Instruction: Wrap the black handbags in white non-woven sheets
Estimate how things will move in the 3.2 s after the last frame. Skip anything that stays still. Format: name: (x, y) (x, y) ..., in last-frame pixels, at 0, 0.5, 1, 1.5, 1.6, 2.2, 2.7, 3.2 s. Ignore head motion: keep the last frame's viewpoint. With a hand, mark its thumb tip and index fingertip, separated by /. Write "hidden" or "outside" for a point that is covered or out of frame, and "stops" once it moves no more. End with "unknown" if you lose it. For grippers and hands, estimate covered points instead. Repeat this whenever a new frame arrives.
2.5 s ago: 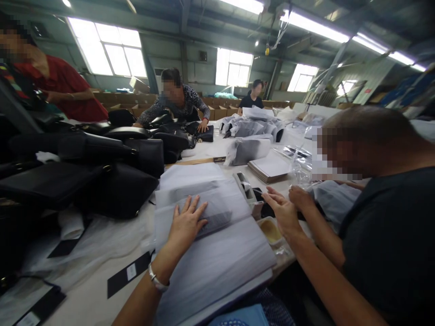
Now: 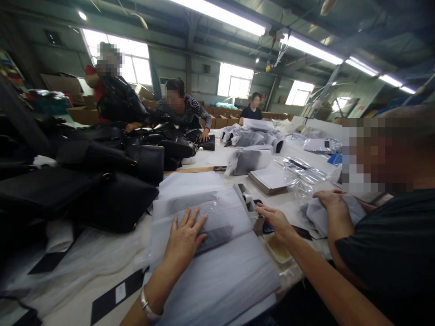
strip of clear tape: (257, 203) (261, 221) (262, 223) (194, 217) (183, 215) (176, 212) (183, 203) hidden
left hand: (201, 233)/(207, 216) (202, 233)/(207, 216) (201, 230)/(205, 211) (177, 218)/(180, 200) (176, 218)/(178, 199) (177, 219)/(172, 199) (176, 221)/(173, 199) (203, 210)/(200, 195)
right hand: (257, 208)/(254, 210) (264, 226)/(261, 228) (273, 228)/(262, 223) (196, 218)/(201, 220) (184, 216)/(191, 217) (178, 218)/(182, 209) (186, 197)/(195, 191) (219, 240)/(215, 230)

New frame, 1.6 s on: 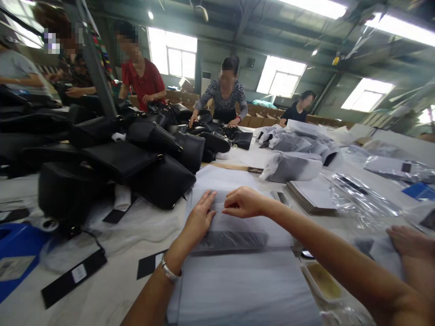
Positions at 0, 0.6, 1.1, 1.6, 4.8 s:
black handbag wrapped in white sheet: (232, 225) (232, 225) (232, 225) (233, 223) (227, 187)
strip of clear tape: (222, 210) (212, 204) (220, 197) hidden hidden
left hand: (213, 210)/(217, 192) (213, 211)/(211, 191) (212, 213)/(212, 191) (239, 209)/(237, 194) (219, 181)/(208, 171)
right hand: (225, 211)/(229, 213) (214, 210)/(218, 203) (223, 192)/(232, 188) (259, 247)/(255, 235) (256, 187)/(245, 167)

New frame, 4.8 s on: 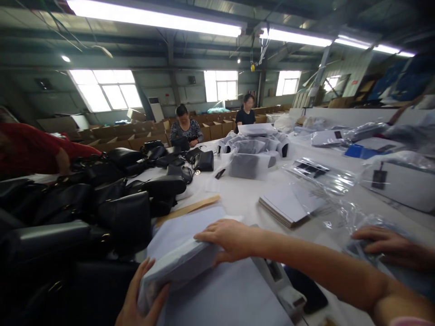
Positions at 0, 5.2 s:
black handbag wrapped in white sheet: (187, 261) (253, 180)
right hand: (214, 265)/(194, 237) (268, 309)/(247, 321)

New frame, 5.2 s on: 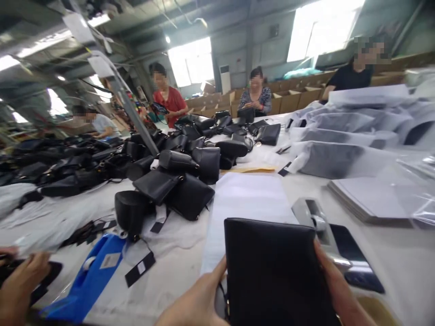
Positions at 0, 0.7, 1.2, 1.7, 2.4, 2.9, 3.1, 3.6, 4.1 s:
black leather handbag: (275, 276) (254, 228) (252, 231) (254, 235) stops
white non-woven sheet: (250, 208) (250, 208) (250, 208) (250, 208) (250, 208) (250, 208) (252, 223) (241, 216) (249, 291)
left hand: outside/(242, 253) (207, 251)/(213, 229) (234, 243)/(236, 223) (251, 253)/(252, 231) (248, 257)/(252, 231) (251, 263)/(253, 231) (251, 262)/(253, 231) (249, 255)/(250, 227) (240, 208)/(244, 206)
right hand: (307, 242)/(283, 243) (275, 216)/(273, 207) (275, 225)/(281, 212) (364, 321)/(370, 307) (278, 213)/(277, 213) (251, 184)/(256, 177) (254, 182)/(255, 182) (261, 181)/(257, 178) (279, 228)/(271, 221)

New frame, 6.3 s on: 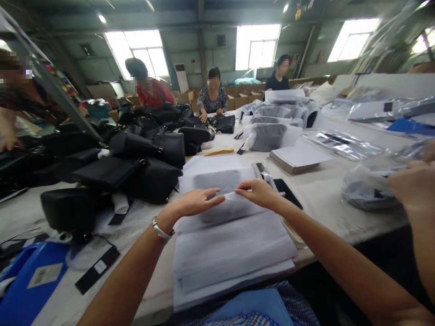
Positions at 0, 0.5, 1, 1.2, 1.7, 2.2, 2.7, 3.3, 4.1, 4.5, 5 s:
strip of clear tape: hidden hidden hidden hidden hidden hidden (279, 187) (291, 199) (230, 180) stops
left hand: (223, 202)/(221, 192) (213, 195)/(214, 195) (212, 191)/(214, 184) (211, 190)/(214, 179) (223, 199)/(228, 191) stops
right hand: (237, 191)/(237, 194) (233, 199)/(230, 189) (236, 189)/(233, 188) (234, 188)/(233, 187) (237, 178)/(236, 174) (276, 187)/(274, 190) (283, 194)/(282, 193) (297, 201)/(291, 200) (234, 182)/(237, 179) (262, 167)/(262, 166) (274, 184)/(272, 187)

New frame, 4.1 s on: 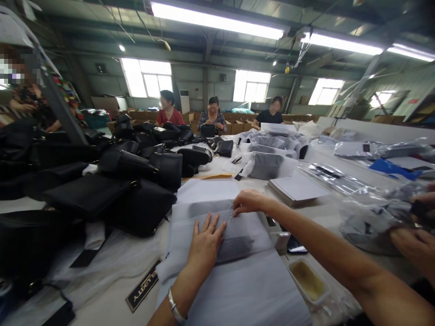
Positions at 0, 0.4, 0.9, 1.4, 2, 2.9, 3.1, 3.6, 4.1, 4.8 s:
black leather handbag: (219, 231) (219, 231) (219, 231) (219, 231) (219, 231) (219, 231) (219, 231) (219, 231) (216, 233) (222, 221)
white non-woven sheet: (217, 231) (217, 231) (217, 231) (217, 231) (217, 231) (217, 231) (217, 231) (217, 231) (215, 233) (222, 220)
strip of clear tape: hidden hidden (276, 220) (285, 240) (296, 240) (203, 220) (197, 218) (202, 211) hidden hidden
left hand: (220, 236)/(226, 224) (220, 236)/(226, 224) (220, 236)/(225, 224) (221, 236)/(226, 224) (220, 235)/(225, 220) (199, 224)/(194, 203) (199, 224)/(191, 202) (197, 224)/(191, 203) (203, 227)/(207, 215) (202, 240)/(201, 212)
right hand: (234, 215)/(237, 211) (264, 200)/(264, 198) (279, 223)/(276, 224) (291, 246)/(287, 246) (299, 242)/(295, 243) (205, 221)/(209, 220) (201, 218)/(205, 216) (204, 208)/(207, 196) (225, 256)/(214, 229) (228, 238)/(216, 213)

